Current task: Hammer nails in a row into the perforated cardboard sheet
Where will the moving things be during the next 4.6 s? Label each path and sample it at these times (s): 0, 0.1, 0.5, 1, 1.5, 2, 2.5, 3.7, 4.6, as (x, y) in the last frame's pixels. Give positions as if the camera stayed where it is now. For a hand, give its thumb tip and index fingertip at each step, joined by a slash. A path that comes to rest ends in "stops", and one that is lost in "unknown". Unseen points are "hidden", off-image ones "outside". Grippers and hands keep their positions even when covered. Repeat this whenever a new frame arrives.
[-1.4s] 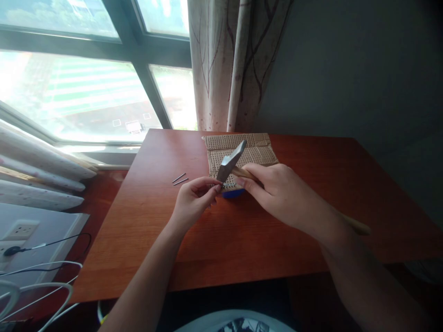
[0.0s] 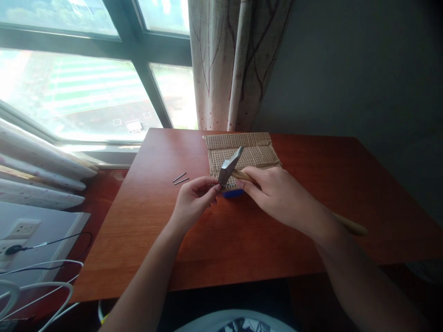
hammer with wooden handle: (234, 172) (236, 171) (236, 172) (288, 157) (361, 137) (355, 141) (347, 142) (357, 148) hidden
steel nail: (182, 181) (182, 181) (182, 181) (182, 181) (182, 181) (186, 180) (194, 176) (216, 181) (219, 183)
left hand: (225, 188)/(222, 186) (225, 188)/(222, 186) (225, 188)/(222, 185) (200, 177)/(199, 168) (181, 181)/(181, 177) (184, 182)/(182, 185) (201, 182)/(197, 181) (217, 188)/(218, 186) (220, 188)/(219, 186)

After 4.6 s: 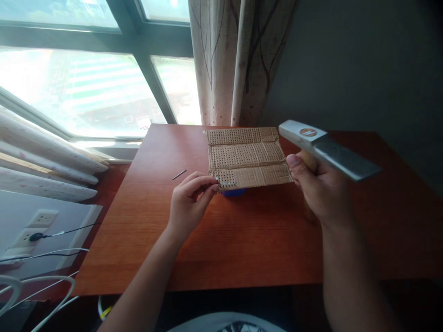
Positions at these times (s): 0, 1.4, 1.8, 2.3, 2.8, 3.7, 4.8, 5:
left hand: (218, 188)/(218, 185) (219, 188)/(219, 187) (211, 183)/(211, 179) (221, 189)/(218, 185) stops

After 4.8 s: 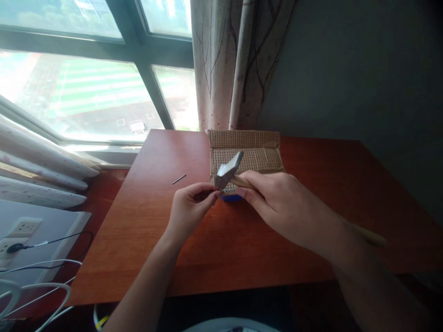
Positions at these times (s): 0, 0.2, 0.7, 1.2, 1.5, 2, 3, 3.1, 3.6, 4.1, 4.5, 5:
hammer with wooden handle: (233, 178) (237, 168) (240, 170) (231, 169) (231, 175) (233, 178) (235, 179) (235, 178) (235, 177) (240, 172) (237, 174) (232, 177)
right hand: (240, 191)/(245, 198) (242, 184)/(244, 193) (245, 184)/(250, 195) (238, 182)/(247, 194) (239, 188)/(247, 199) (241, 190)/(244, 200) (243, 191)/(245, 200) (243, 192)/(244, 200) (241, 191)/(242, 198) (243, 188)/(246, 198) (242, 189)/(243, 198) (239, 190)/(241, 200)

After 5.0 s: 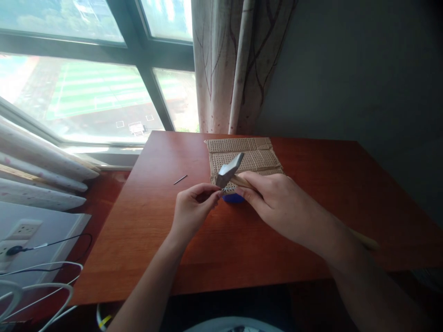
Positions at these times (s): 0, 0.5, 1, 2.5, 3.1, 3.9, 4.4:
hammer with wooden handle: (233, 177) (235, 177) (236, 178) (238, 168) (233, 177) stops

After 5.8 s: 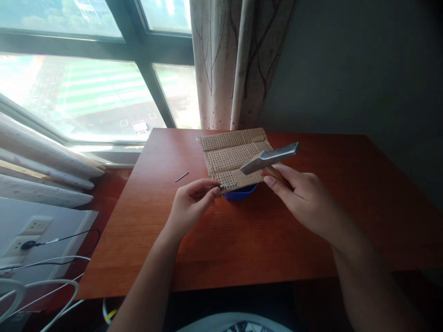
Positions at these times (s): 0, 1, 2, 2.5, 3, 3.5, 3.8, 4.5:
hammer with wooden handle: (268, 167) (256, 176) (230, 184) (268, 173) (281, 176) (279, 179) (276, 180) (273, 181)
perforated cardboard sheet: (239, 159) (242, 158) (246, 157) (236, 146) stops
steel nail: (182, 177) (182, 177) (182, 177) (185, 176) (187, 176) (202, 172) (211, 178) (215, 178)
left hand: (221, 191)/(220, 186) (220, 197)/(219, 187) (217, 193)/(210, 189) (190, 186)/(189, 182) (185, 178)/(183, 183) (205, 178)/(199, 173) (213, 185)/(212, 180) (214, 187)/(215, 182)
right hand: (266, 180)/(266, 187) (256, 187)/(257, 196) (234, 193)/(236, 200) (265, 186)/(264, 192) (277, 187)/(277, 195) (275, 190)/(273, 196) (273, 192)/(270, 198) (269, 192)/(266, 198)

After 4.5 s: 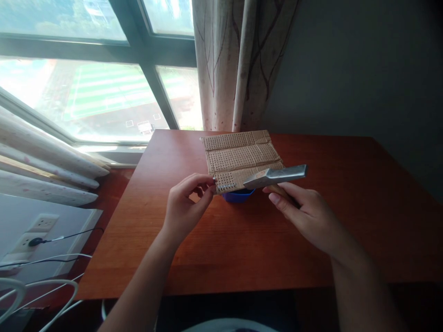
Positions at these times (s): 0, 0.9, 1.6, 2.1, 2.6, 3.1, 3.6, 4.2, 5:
hammer with wooden handle: (273, 184) (234, 174) (232, 172) (233, 174) (233, 174) (232, 176) (237, 173) (234, 171) (230, 177)
left hand: (214, 190)/(215, 185) (216, 192)/(216, 187) (217, 193)/(218, 188) (217, 193)/(215, 185) (219, 194)/(217, 189) stops
right hand: (270, 197)/(267, 202) (234, 187)/(241, 199) (234, 185)/(241, 199) (236, 187)/(236, 199) (236, 187)/(237, 199) (236, 188)/(235, 200) (240, 188)/(245, 201) (238, 186)/(241, 197) (236, 190)/(234, 201)

